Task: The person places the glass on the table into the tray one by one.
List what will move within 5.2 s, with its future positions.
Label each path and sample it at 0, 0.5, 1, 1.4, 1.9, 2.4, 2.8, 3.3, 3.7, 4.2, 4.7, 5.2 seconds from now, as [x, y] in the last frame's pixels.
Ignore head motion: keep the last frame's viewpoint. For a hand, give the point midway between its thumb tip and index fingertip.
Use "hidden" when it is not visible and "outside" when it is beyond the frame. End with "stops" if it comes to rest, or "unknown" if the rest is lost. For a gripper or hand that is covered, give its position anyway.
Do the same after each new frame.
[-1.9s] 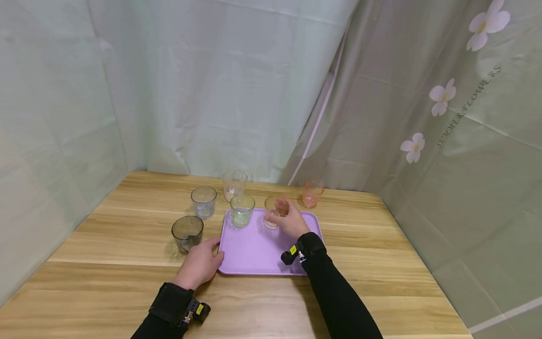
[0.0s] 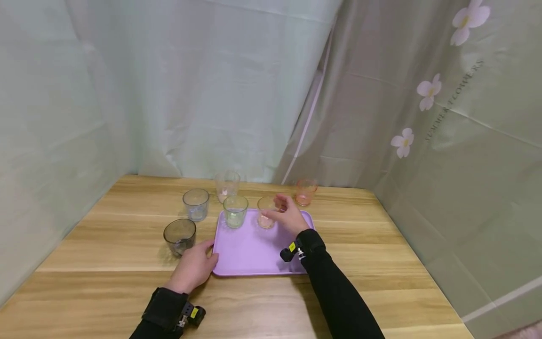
right hand: [262, 203] [269, 197] [281, 186] [291, 183] [305, 180] [311, 182] [310, 184] [304, 185] [299, 187] stops

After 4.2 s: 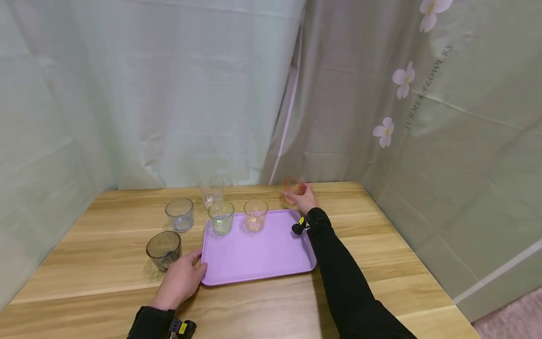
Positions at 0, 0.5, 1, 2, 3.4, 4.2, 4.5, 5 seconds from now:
pink glass cup: [293, 191] [293, 191] [293, 191] [297, 186] [300, 184] [303, 186] [303, 188] [299, 194]

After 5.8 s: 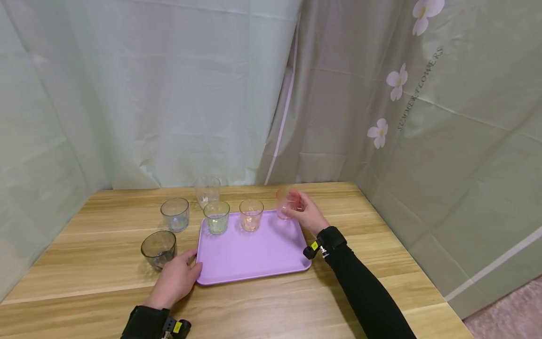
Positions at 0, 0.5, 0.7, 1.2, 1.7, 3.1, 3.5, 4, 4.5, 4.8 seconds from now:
pink glass cup: [287, 203] [283, 209] [283, 211] stops
left hand: [188, 259] [188, 259] [188, 259] [188, 259] [188, 259] [194, 257] [188, 239] [161, 222] [144, 221] [143, 228]
right hand: [277, 202] [274, 208] [273, 209] [271, 211] [271, 212] [285, 210] [291, 217] [294, 232] [295, 240] [294, 243]

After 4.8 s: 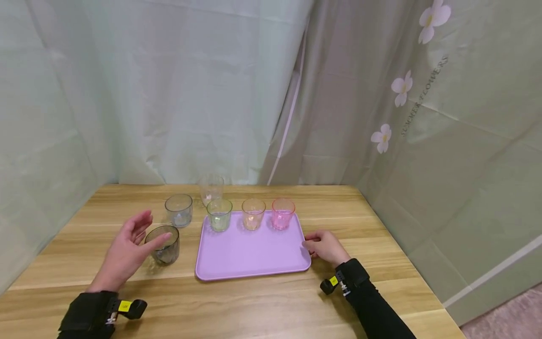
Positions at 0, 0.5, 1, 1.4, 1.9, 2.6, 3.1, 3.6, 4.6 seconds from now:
dark smoky glass cup: [163, 245] [163, 244] [164, 244] [164, 244] [170, 240] [195, 235] [213, 235] [223, 236] [247, 234]
left hand: [147, 222] [154, 236] [158, 242] [159, 242] [164, 238] [188, 234] [204, 235] [217, 237] [241, 236]

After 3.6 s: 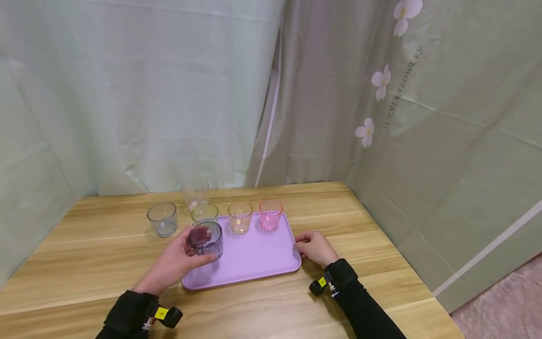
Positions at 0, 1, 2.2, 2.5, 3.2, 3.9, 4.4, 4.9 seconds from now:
dark smoky glass cup: [207, 242] [233, 238] [264, 235] [269, 236] [276, 241] stops
left hand: [203, 243] [228, 241] [258, 238] [264, 238] [270, 243] [267, 242] [253, 233] [237, 224]

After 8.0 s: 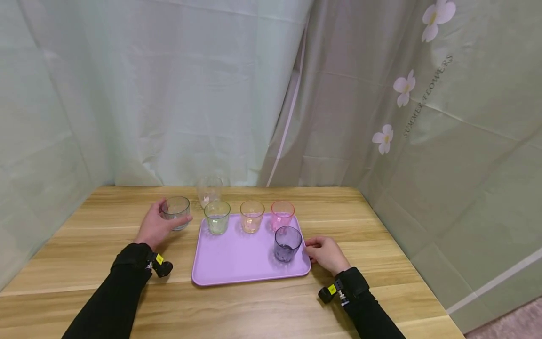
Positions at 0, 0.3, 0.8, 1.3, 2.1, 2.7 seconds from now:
light blue-grey glass cup: [176, 213] [175, 213] [174, 213] [173, 208] [174, 201] [177, 198]
left hand: [166, 208] [170, 212] [167, 212] [166, 206] [168, 200] [171, 196]

